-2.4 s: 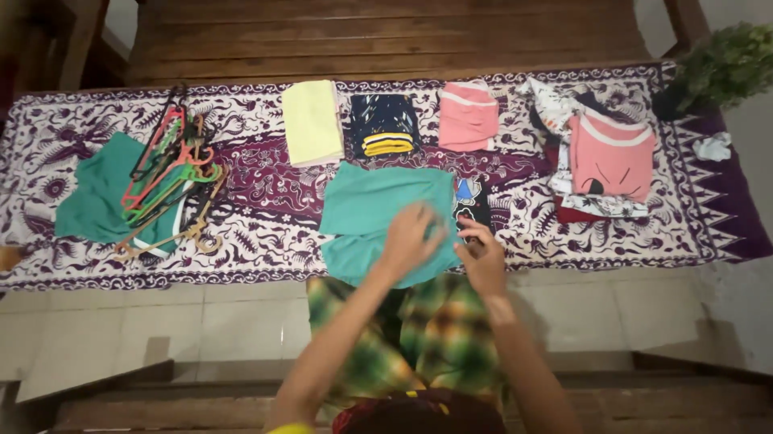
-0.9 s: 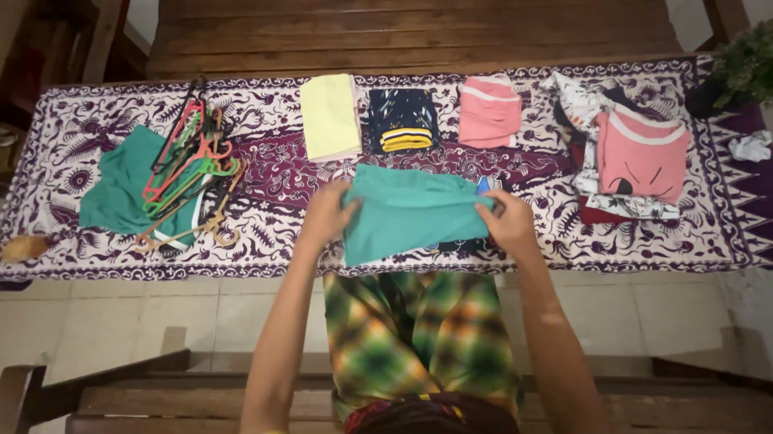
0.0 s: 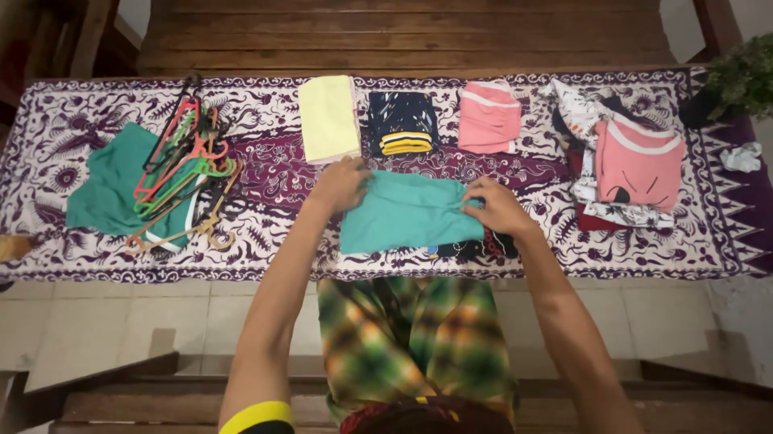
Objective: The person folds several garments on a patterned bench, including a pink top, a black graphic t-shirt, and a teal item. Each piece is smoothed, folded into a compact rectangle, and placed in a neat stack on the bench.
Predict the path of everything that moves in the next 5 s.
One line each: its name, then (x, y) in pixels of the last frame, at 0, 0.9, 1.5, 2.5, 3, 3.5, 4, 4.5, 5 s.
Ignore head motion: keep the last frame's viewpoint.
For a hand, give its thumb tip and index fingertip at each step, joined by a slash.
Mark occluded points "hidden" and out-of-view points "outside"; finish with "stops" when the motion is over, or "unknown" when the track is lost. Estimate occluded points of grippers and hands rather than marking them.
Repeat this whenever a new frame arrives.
teal shorts: (408, 212) (381, 205) (353, 219) (350, 210) (354, 208) (354, 213) (354, 213) (381, 206) (388, 208)
left hand: (366, 194)/(369, 182) (306, 194)/(299, 193) (307, 208)/(288, 206) (294, 193)/(272, 173) (303, 224)/(305, 207) (310, 231)/(297, 198) (308, 232)/(295, 197) (385, 221)/(383, 180) (397, 203)/(389, 174)
right hand: (464, 213)/(464, 204) (440, 194)/(448, 194) (399, 194)/(409, 191) (400, 196)/(406, 191) (407, 189)/(416, 173) (322, 231)/(322, 202) (323, 227)/(328, 193) (395, 192)/(378, 195) (409, 211)/(396, 203)

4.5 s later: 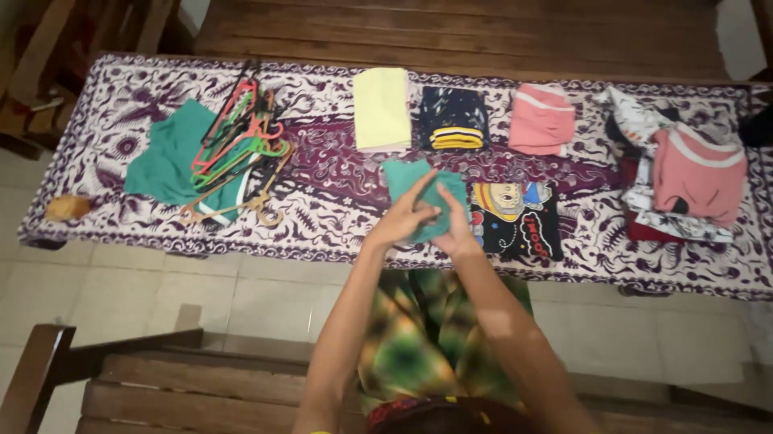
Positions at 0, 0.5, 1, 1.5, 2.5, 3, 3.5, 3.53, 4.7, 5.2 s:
left hand: (433, 213)/(433, 173) (446, 196)/(440, 166) (420, 234)/(431, 204) (436, 222)/(431, 190) (432, 213)/(420, 175) (427, 214)/(409, 176) (415, 212)/(398, 183) (412, 210)/(396, 183) (393, 204)/(394, 187) (405, 223)/(410, 205)
right hand: (441, 186)/(422, 189) (453, 207)/(439, 198) (455, 204)/(436, 198) (448, 202)/(446, 189) (421, 194)/(428, 166) (423, 192)/(428, 166) (422, 197)/(428, 167) (420, 199)/(427, 169) (406, 233)/(413, 201) (420, 226)/(418, 213)

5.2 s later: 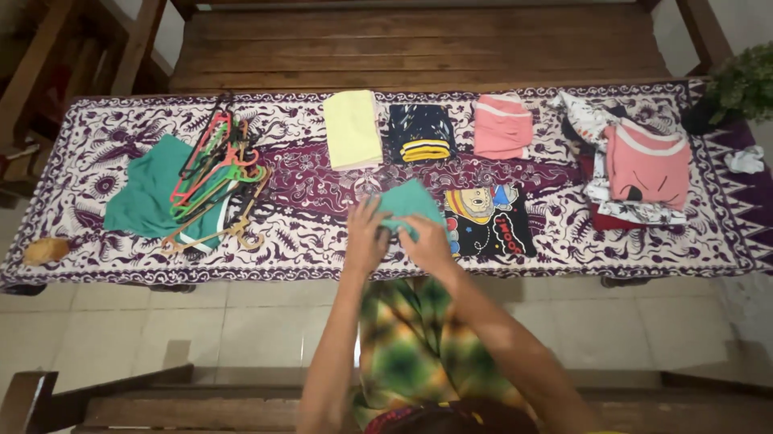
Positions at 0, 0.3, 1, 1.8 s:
teal shorts: (406, 213) (388, 223) (380, 219) (380, 219)
left hand: (386, 230)/(389, 213) (368, 208)/(365, 202) (383, 215)/(372, 191) (383, 216)/(367, 193)
right hand: (401, 231)/(397, 219) (414, 204)/(415, 188) (385, 223)/(385, 195) (386, 221)/(385, 193)

